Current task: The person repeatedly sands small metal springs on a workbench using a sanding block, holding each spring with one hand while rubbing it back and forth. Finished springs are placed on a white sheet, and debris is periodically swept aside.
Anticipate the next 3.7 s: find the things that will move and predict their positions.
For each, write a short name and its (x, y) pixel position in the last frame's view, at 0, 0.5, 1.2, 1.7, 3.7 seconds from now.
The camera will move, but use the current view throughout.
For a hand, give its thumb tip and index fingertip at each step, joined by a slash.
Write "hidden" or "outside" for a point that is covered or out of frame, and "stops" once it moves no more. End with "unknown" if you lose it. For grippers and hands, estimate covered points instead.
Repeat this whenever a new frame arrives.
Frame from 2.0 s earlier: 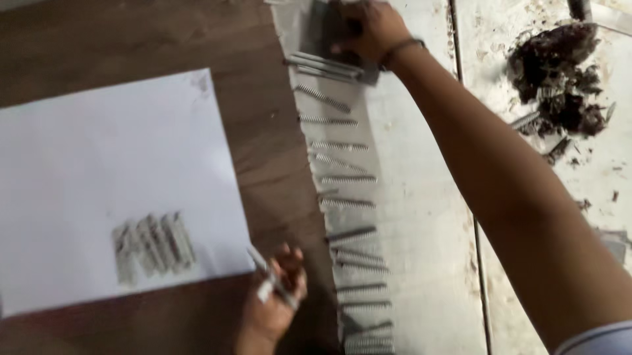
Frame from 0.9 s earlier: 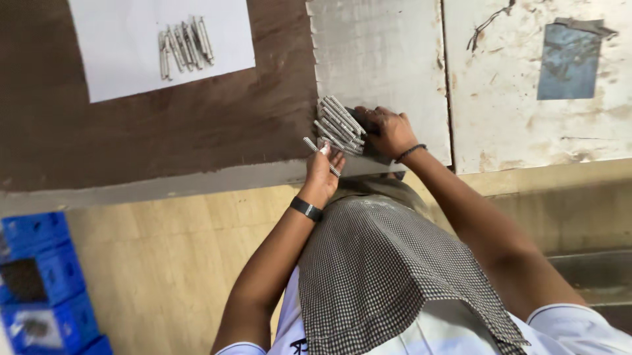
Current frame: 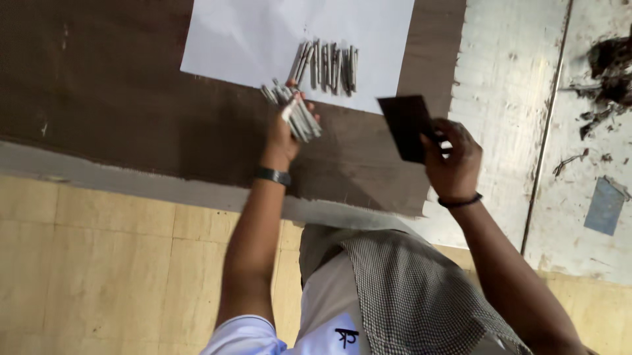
flat metal scraper: (408, 126) (465, 184) (466, 203) (422, 233) outside
bunch of striped spring-like rolls: (294, 110) (299, 35) (287, 60) stops
left hand: (292, 95)/(290, 80) (306, 52)/(284, 34) (341, 164)/(335, 146) (400, 240)/(399, 208) (452, 37)/outside
right hand: (425, 136)/(433, 122) (474, 191)/(484, 183) (465, 216)/(461, 201) (400, 237)/(406, 216) outside

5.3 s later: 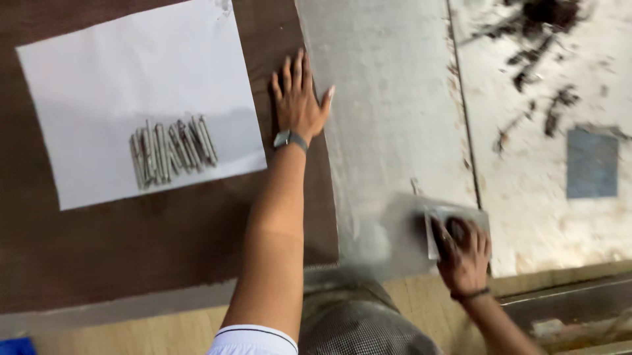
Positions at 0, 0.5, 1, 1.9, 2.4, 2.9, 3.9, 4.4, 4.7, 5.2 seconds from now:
flat metal scraper: (456, 230) (473, 266) (457, 234) (460, 235) (476, 267) (457, 229) (354, 252) (337, 254) (336, 247) (336, 247)
right hand: (448, 243)/(435, 217) (454, 277)/(454, 256) (431, 251)/(442, 219) (432, 248)/(445, 224) (447, 279)/(457, 263) (434, 241)/(441, 220) (354, 261)/(343, 243) (337, 271)/(328, 248) (335, 250)/(327, 235) (340, 254)/(330, 242)

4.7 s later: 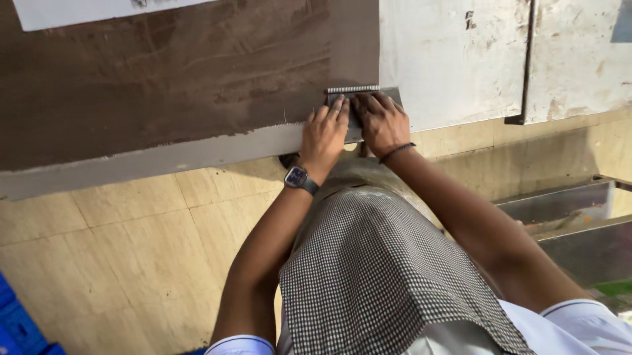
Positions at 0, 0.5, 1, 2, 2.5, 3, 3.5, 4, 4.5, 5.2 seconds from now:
flat metal scraper: (363, 111) (370, 101) (360, 108) (504, 127) (396, 107) (368, 110) (363, 99) (371, 94) (368, 90) (365, 75)
striped spring-like roll: (353, 89) (353, 88) (354, 86) (360, 102) stops
striped spring-like roll: hidden hidden hidden hidden hidden hidden (354, 77) (359, 65) hidden hidden
left hand: (340, 124)/(344, 103) (340, 84)/(353, 76) (327, 103)/(339, 81) (285, 101)/(286, 97) (377, 148)/(368, 104) (346, 127)/(350, 106) (345, 116)/(349, 93) (338, 73)/(343, 60) (349, 104)/(353, 82) (324, 76)/(342, 49)
right hand: (363, 114)/(354, 98) (373, 110)/(363, 97) (360, 118)/(354, 100) (494, 123)/(506, 112) (397, 116)/(383, 103) (368, 122)/(360, 105) (364, 106)/(358, 91) (382, 97)/(371, 86) (370, 100)/(364, 84) (369, 78)/(359, 62)

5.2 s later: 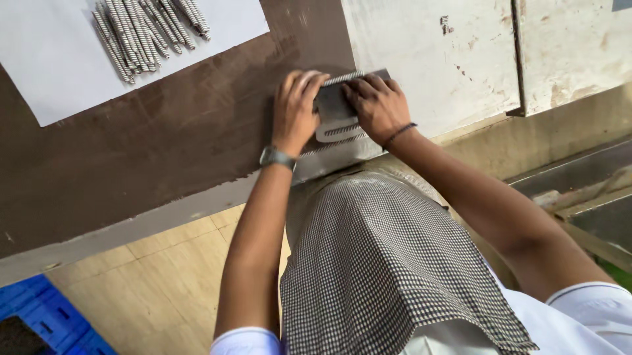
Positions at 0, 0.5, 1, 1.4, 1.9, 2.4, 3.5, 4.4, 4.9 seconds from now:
flat metal scraper: (351, 96) (428, 105) (456, 88) (387, 92) (358, 91) (351, 93) (481, 113) (449, 35) outside
striped spring-like roll: (340, 78) (341, 96) (347, 92) (347, 105) stops
left hand: (311, 104)/(322, 77) (343, 110)/(336, 90) (346, 101)/(342, 87) (342, 112)/(335, 84) (341, 113)/(340, 91) (337, 113)/(334, 91) (318, 112)/(313, 98) (302, 141)/(298, 127) (295, 123)/(291, 110)
right hand: (355, 98)/(343, 84) (431, 107)/(428, 93) (450, 93)/(482, 76) (398, 90)/(385, 84) (358, 101)/(349, 87) (352, 104)/(343, 87) (473, 112)/(502, 104) unknown

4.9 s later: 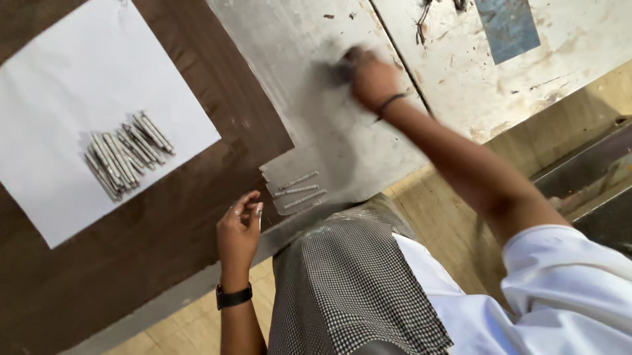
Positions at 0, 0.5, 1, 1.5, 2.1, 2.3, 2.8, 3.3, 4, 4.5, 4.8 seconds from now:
flat metal scraper: (351, 65) (424, 90) (496, 114) (441, 120) (333, 92) (365, 121) (323, 143) (304, 161) (298, 147) (314, 135) (297, 144)
striped spring-like roll: hidden hidden hidden hidden hidden hidden hidden hidden (276, 135) (279, 145) (281, 151)
left hand: (259, 204)/(254, 193) (239, 209)/(236, 200) (275, 199)/(273, 188) (254, 177)/(262, 158) (294, 156)/(294, 143) (272, 179)/(269, 166) (327, 181)/(306, 155) (294, 182)/(288, 164) (264, 155)/(268, 133) (301, 165)/(288, 145) (287, 161)/(282, 143)

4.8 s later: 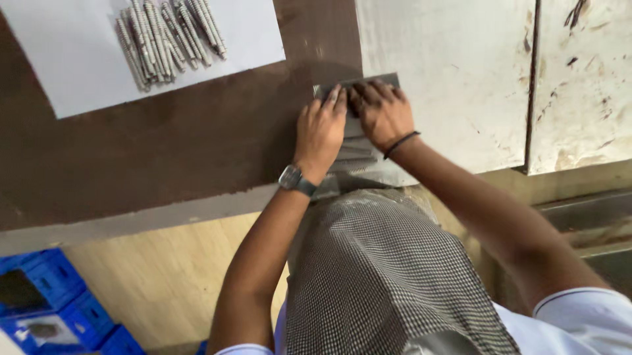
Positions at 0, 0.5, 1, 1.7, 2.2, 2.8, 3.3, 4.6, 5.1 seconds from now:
flat metal scraper: (359, 95) (355, 76) (386, 88) (350, 49) (357, 51) (349, 42) (342, 22) (351, 22) (342, 2)
striped spring-like roll: (344, 98) (344, 111) stops
striped spring-like roll: hidden (340, 55) (336, 65) (341, 77) (345, 86) stops
striped spring-like roll: hidden hidden hidden (336, 30) (347, 19) hidden hidden hidden hidden
striped spring-like roll: hidden hidden hidden hidden hidden (334, 27) (329, 0) hidden hidden
striped spring-like roll: hidden hidden hidden hidden hidden hidden hidden (329, 6) outside
left hand: (342, 111)/(344, 88) (333, 90)/(340, 68) (347, 72)/(344, 54) (329, 70)/(332, 50) (330, 29)/(330, 15) (331, 61)/(335, 41) (313, 39)/(319, 9) (327, 42)/(327, 18) (301, 8)/outside
right hand: (359, 103)/(352, 87) (364, 83)/(352, 69) (391, 86)/(383, 79) (352, 57)/(344, 41) (366, 48)/(354, 38) (351, 51)/(345, 36) (347, 20)/(336, 7) (344, 29)/(338, 14) outside

